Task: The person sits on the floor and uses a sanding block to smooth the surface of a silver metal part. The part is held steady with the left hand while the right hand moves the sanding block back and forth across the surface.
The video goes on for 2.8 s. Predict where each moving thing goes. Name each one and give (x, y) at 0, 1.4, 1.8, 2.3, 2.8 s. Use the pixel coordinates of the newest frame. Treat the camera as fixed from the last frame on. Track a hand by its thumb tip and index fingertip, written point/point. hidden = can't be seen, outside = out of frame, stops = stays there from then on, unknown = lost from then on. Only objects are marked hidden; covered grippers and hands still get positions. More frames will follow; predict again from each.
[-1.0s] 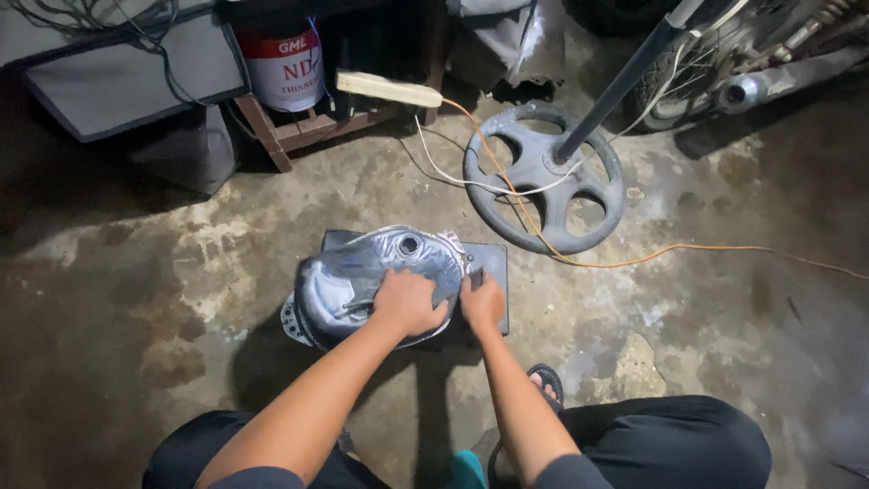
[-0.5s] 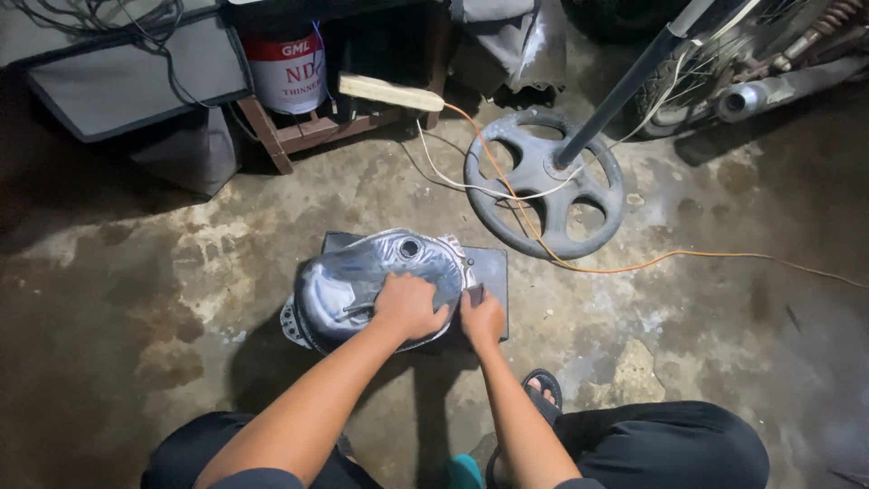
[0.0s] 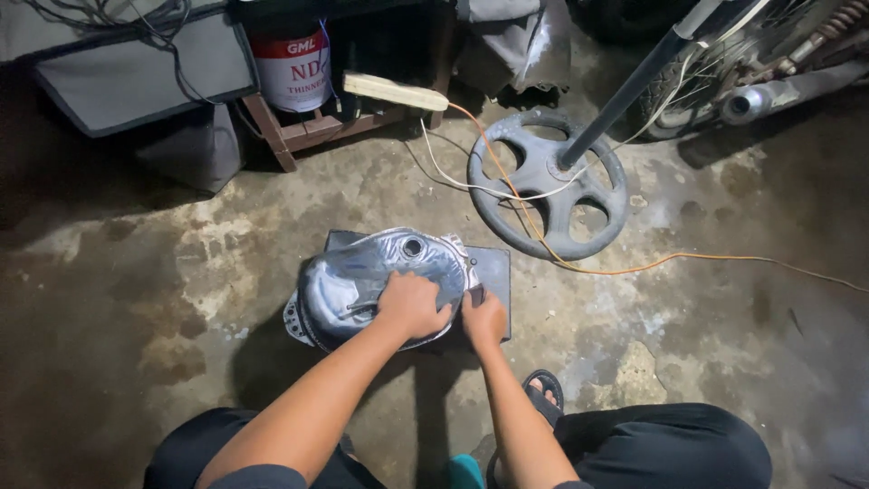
right hand: (467, 295)/(478, 302) (468, 279)/(480, 284) (467, 280)/(482, 284) (467, 283)/(482, 288) (465, 294)/(479, 304)

